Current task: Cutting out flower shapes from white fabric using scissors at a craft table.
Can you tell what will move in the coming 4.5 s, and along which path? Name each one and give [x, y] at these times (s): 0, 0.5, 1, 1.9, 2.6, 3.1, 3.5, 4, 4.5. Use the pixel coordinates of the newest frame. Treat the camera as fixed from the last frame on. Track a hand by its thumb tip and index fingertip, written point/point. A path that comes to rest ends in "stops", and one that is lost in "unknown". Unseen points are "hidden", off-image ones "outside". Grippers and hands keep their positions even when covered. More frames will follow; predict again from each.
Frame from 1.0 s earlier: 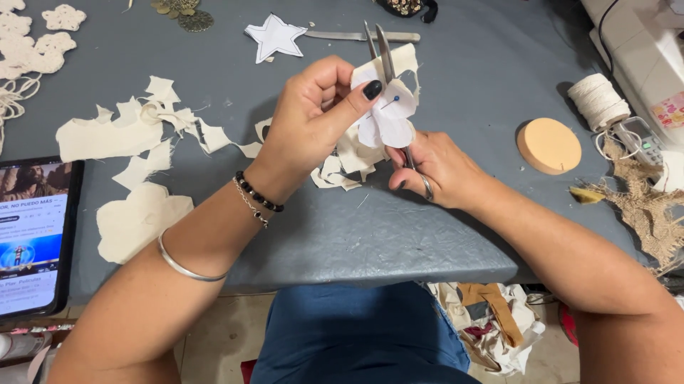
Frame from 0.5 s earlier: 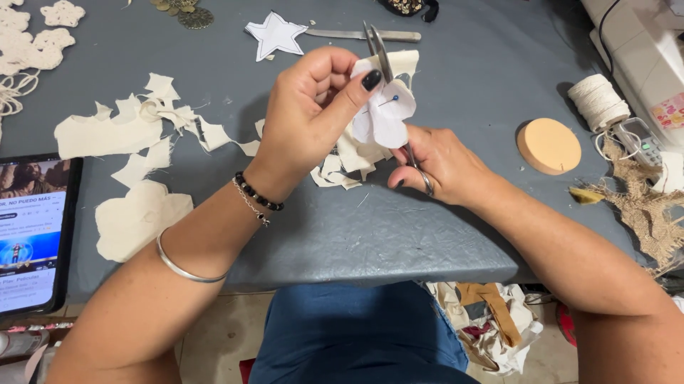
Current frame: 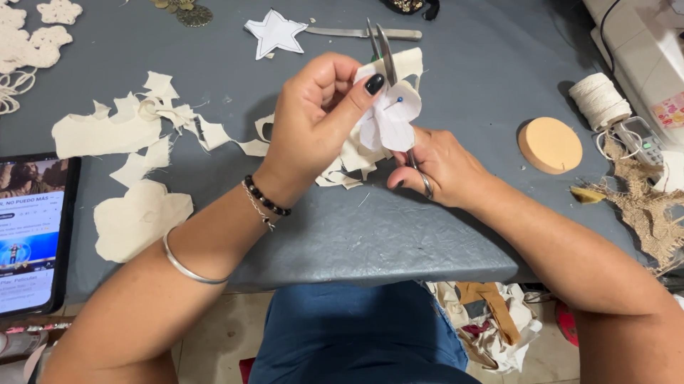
metal scissors: [394, 94] [400, 99] [396, 100] [392, 101] [391, 102] [387, 115] [389, 105] stops
white flower template pinned to fabric: [387, 113] [385, 122] [375, 118] [362, 121] [360, 123] [340, 120] [342, 105] [347, 111] [339, 103]
cream fabric offcut: [407, 63] [416, 79] [410, 79] [406, 94] [402, 103] [391, 106] [385, 122] stops
left hand: [376, 83]/[369, 93] [381, 87]/[373, 96] [372, 80]/[365, 90] [371, 81]/[368, 92] [374, 91]/[373, 97] [362, 93]/[359, 95] [363, 78]/[358, 84] [373, 90]/[372, 90] [366, 86]/[362, 82]

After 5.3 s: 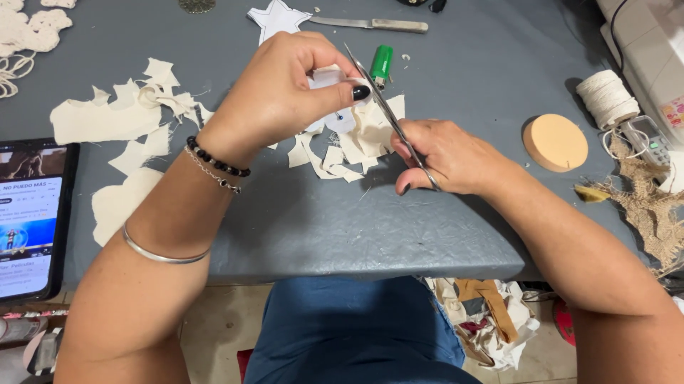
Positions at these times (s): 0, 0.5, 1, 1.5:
metal scissors: [388, 111] [387, 113] [384, 108] [450, 81]
white flower template pinned to fabric: [332, 101] [330, 104] [328, 100] [374, 122]
left hand: [357, 89]/[358, 85] [351, 92]/[356, 84] [353, 88]/[350, 90] [379, 87]/[393, 95]
right hand: [401, 185]/[409, 157] [399, 185]/[410, 156] [393, 178]/[413, 153] [412, 117]/[415, 103]

